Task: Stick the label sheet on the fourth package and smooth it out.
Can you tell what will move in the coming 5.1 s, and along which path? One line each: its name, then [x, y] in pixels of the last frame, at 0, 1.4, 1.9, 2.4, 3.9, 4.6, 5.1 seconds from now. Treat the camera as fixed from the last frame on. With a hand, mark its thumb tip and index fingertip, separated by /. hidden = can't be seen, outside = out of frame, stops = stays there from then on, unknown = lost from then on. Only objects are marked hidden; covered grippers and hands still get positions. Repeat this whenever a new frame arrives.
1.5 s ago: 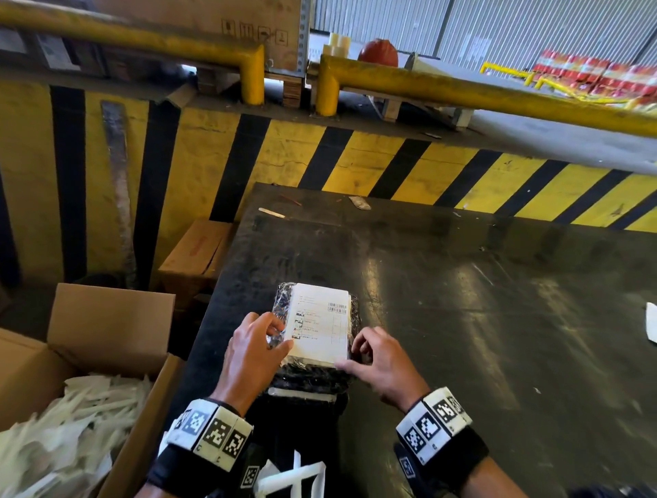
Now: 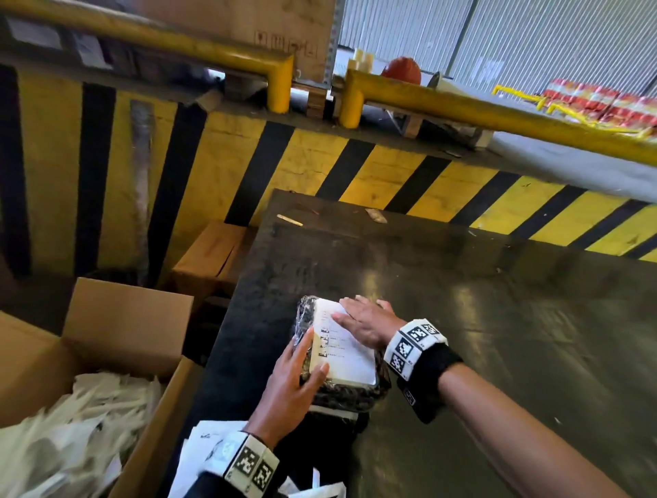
black plastic-wrapped package: [340, 351] [340, 351] [340, 351] [340, 351] [340, 351] [342, 349] [454, 436]
white label with barcodes: [343, 344] [343, 344] [343, 344] [343, 344] [343, 344] [347, 342] [464, 432]
left hand: [327, 363]/[313, 323] [329, 364]/[310, 324] [325, 360]/[313, 328] [315, 398]/[316, 374] [356, 322]/[358, 302] [327, 364]/[304, 319] [382, 455]/[370, 421]
right hand: [333, 315]/[341, 302] [357, 371]/[354, 335] [378, 400]/[370, 379] [377, 372]/[357, 340] [365, 362]/[358, 337] [366, 366]/[389, 345] [507, 463]/[509, 431]

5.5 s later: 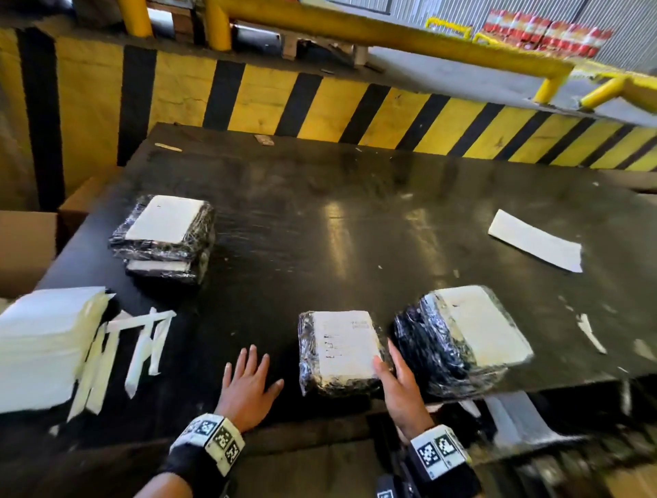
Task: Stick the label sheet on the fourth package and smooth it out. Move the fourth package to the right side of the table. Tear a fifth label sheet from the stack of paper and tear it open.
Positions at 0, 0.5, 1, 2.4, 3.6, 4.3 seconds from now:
black plastic-wrapped package: [342, 351] [353, 358] [353, 352] [365, 338] stops
white label with barcodes: [346, 345] [360, 351] [360, 347] [369, 334] stops
white label with small print: [46, 313] [46, 313] [46, 313] [47, 316] [62, 263] [51, 275]
left hand: [281, 378]/[266, 349] [290, 413]/[271, 374] [291, 412]/[273, 373] [9, 316]/[0, 323] [29, 271]/[23, 255] [1, 251]/[16, 265]
right hand: [373, 358]/[383, 339] [389, 369]/[396, 352] [387, 367]/[398, 355] [75, 324]/[79, 318] [61, 270]/[60, 277] [114, 265]/[118, 275]

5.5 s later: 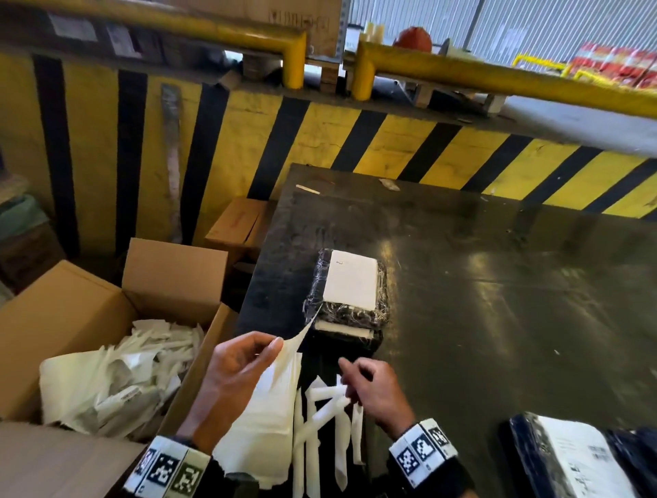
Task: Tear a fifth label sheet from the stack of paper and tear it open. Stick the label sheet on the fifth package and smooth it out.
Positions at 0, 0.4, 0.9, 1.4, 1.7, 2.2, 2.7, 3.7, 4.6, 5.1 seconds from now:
white label with small print: [291, 347] [339, 342] [348, 318] [351, 279] stops
left hand: [279, 346]/[286, 347] [333, 378]/[336, 365] [329, 304]/[330, 314] [335, 263]/[332, 270] [335, 266]/[334, 275] [333, 271]/[327, 278] [336, 277]/[324, 274] [348, 284]/[322, 268] [333, 297]/[321, 277] [331, 300]/[322, 278]
right hand: [335, 359]/[343, 386] [356, 333]/[363, 343] [374, 309]/[374, 324] [372, 270]/[377, 281] [371, 275]/[375, 284] [375, 280]/[383, 282] [368, 288]/[385, 290] [361, 285]/[355, 274] [339, 269]/[343, 256] [331, 267]/[332, 257]

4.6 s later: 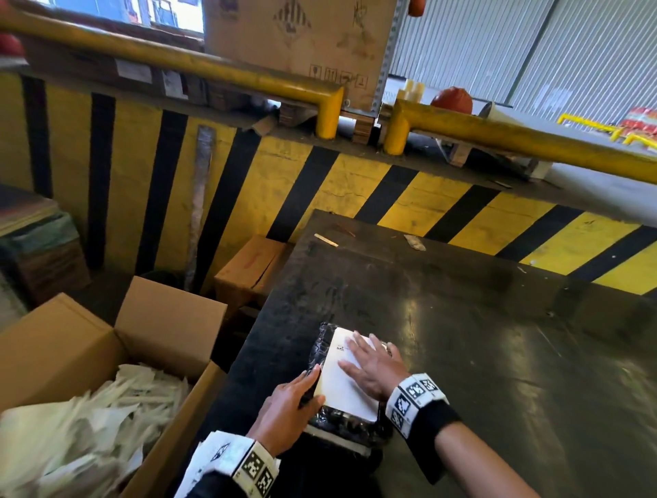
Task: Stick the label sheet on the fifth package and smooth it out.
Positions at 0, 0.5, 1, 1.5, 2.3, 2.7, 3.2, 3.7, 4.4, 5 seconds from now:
black plastic-wrapped package: [349, 380] [349, 380] [349, 380] [349, 380] [349, 380] [349, 380] [349, 380] [349, 380] [352, 381] [414, 452]
white label with small print: [350, 374] [350, 374] [350, 374] [350, 374] [350, 374] [350, 374] [350, 374] [350, 374] [355, 376] [421, 440]
left hand: [326, 395]/[318, 362] [323, 396]/[318, 363] [321, 394]/[317, 360] [320, 396]/[317, 364] [338, 428]/[353, 405] [313, 423]/[326, 406] [348, 401]/[347, 374] [344, 365]/[342, 341] [343, 382]/[329, 342] [338, 426]/[337, 409]
right hand: [339, 358]/[347, 337] [327, 360]/[334, 337] [345, 410]/[350, 366] [332, 438]/[345, 389] [383, 408]/[378, 385] [370, 402]/[369, 372] [370, 400]/[370, 373] [370, 398]/[370, 372] [379, 402]/[387, 373] [453, 483]/[463, 450]

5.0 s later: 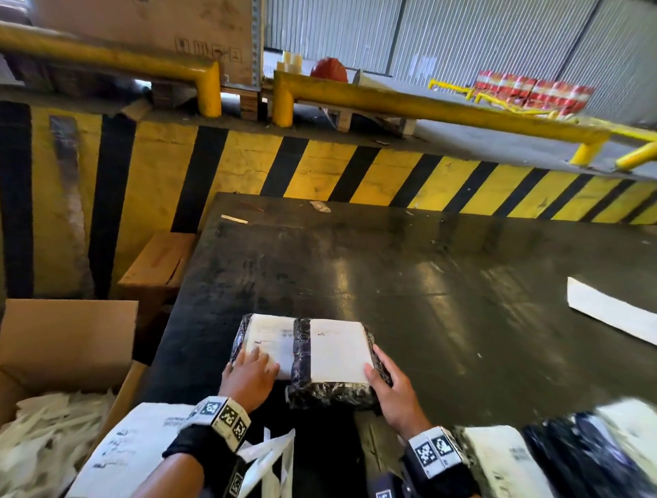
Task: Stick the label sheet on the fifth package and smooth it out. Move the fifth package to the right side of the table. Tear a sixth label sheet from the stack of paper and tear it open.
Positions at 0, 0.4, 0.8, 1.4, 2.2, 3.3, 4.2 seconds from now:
black plastic-wrapped package: [335, 359] [446, 435] [533, 481] [535, 484] [511, 454] stops
white label with small print: [340, 351] [451, 421] [538, 466] [546, 476] [525, 449] stops
white label with barcodes: [139, 442] [139, 442] [139, 442] [139, 442] [139, 442] [169, 405] [204, 406]
left hand: [272, 365]/[270, 354] [379, 441]/[364, 407] outside/[409, 465] outside/[415, 497] outside/[94, 486] [107, 428]/[120, 427] [159, 419]/[161, 420]
right hand: [362, 366]/[369, 345] [503, 452]/[492, 411] outside/[585, 460] outside/[591, 475] [206, 486]/[201, 444] [202, 422]/[198, 437] [223, 424]/[220, 432]

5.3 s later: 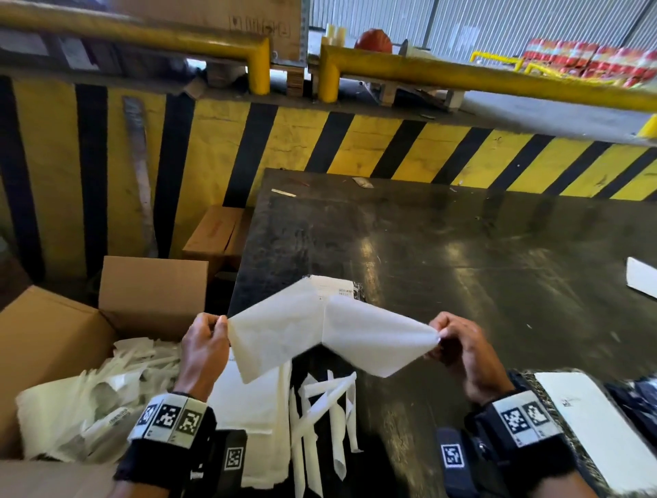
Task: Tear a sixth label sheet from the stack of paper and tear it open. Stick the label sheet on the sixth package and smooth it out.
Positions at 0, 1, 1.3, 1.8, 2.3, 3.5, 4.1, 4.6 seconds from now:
white label with barcodes: [275, 331] [300, 343] [357, 342] [346, 349] [330, 306] [330, 316] [357, 327] [357, 327]
label backing paper: [378, 337] [343, 417] [342, 408] stops
left hand: [222, 313]/[228, 325] [295, 324]/[300, 331] [379, 353]/[379, 355] [337, 337]/[339, 345] [319, 288]/[314, 303] [315, 293]/[302, 294] [357, 327]/[332, 308] [367, 333]/[334, 303]
right hand: [441, 335]/[437, 336] [349, 379]/[363, 394] [370, 326]/[377, 343] [380, 343]/[380, 352] [356, 299]/[356, 302] [346, 309]/[360, 310] [380, 330]/[394, 323] [374, 307]/[377, 293]

